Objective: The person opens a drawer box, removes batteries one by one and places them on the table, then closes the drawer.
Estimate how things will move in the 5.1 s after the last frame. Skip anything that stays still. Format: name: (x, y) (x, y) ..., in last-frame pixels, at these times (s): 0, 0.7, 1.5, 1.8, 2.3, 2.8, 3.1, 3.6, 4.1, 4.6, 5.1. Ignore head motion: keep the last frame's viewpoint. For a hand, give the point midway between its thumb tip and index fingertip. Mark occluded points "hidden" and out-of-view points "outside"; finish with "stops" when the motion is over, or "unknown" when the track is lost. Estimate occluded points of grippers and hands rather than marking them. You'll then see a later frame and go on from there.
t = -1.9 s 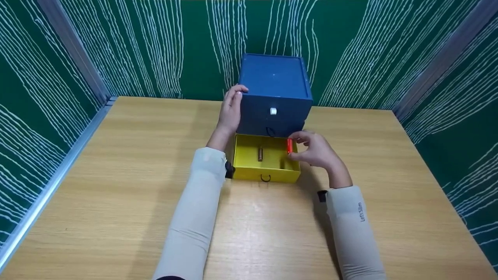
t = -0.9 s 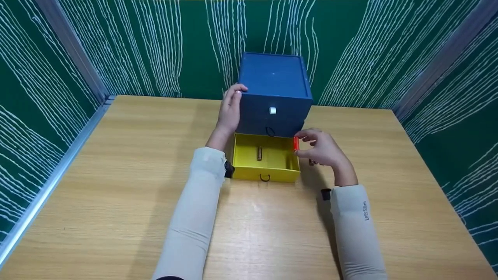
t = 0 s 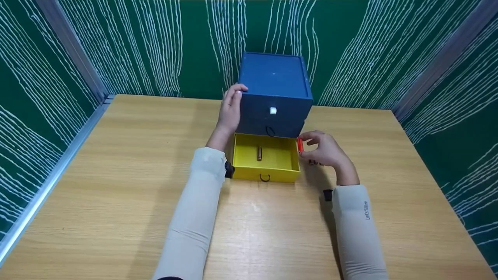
red battery: (300, 145) (302, 147) (303, 149) (304, 150) (306, 153) stops
right hand: (309, 145) (310, 147) (311, 150) (312, 151) (314, 154) stops

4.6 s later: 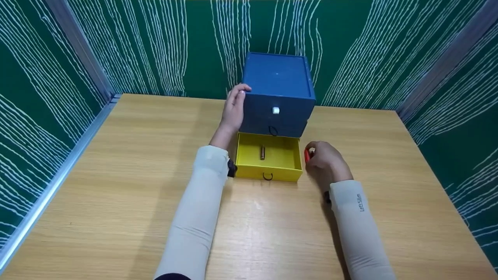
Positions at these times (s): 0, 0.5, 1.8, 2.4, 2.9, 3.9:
right hand: (316, 156) (317, 155) (282, 148) (268, 151) stops

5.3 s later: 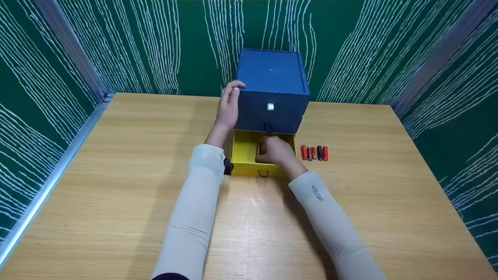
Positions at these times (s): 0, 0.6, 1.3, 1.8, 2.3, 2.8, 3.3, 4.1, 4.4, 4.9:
brown and silver battery: (258, 150) (259, 149) (261, 148) (264, 148) (268, 146) (276, 144) (281, 142) (293, 143) (298, 142) (311, 142)
right hand: (267, 151) (267, 151) (269, 148) (272, 150) (275, 148) (284, 146) (288, 144) (299, 145) (304, 144) (317, 144)

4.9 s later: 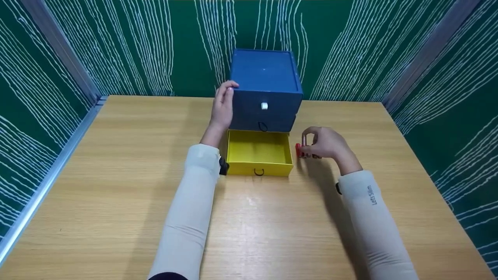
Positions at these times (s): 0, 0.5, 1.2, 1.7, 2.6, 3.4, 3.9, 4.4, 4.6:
brown and silver battery: (304, 140) (314, 142) (321, 145) (325, 146) stops
right hand: (311, 142) (320, 143) (328, 145) (332, 147) (334, 148) (333, 149) (334, 148) (329, 144) (326, 143)

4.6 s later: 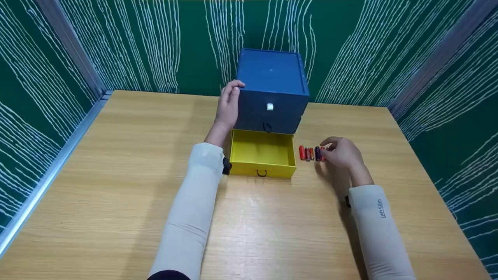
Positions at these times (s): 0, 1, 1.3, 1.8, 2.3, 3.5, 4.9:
right hand: (330, 147) (314, 145) (309, 145) (297, 150) (285, 159) (269, 177) (270, 173)

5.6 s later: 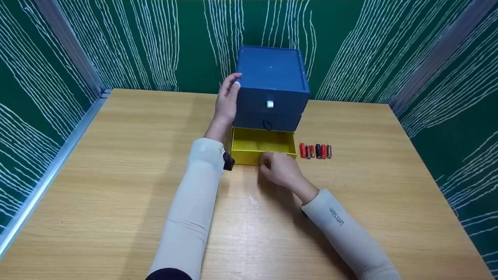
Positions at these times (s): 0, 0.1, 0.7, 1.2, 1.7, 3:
yellow drawer: (264, 145) (264, 145) (263, 141) (263, 137) stops
right hand: (270, 165) (270, 164) (271, 157) (271, 149) (271, 145) (269, 144)

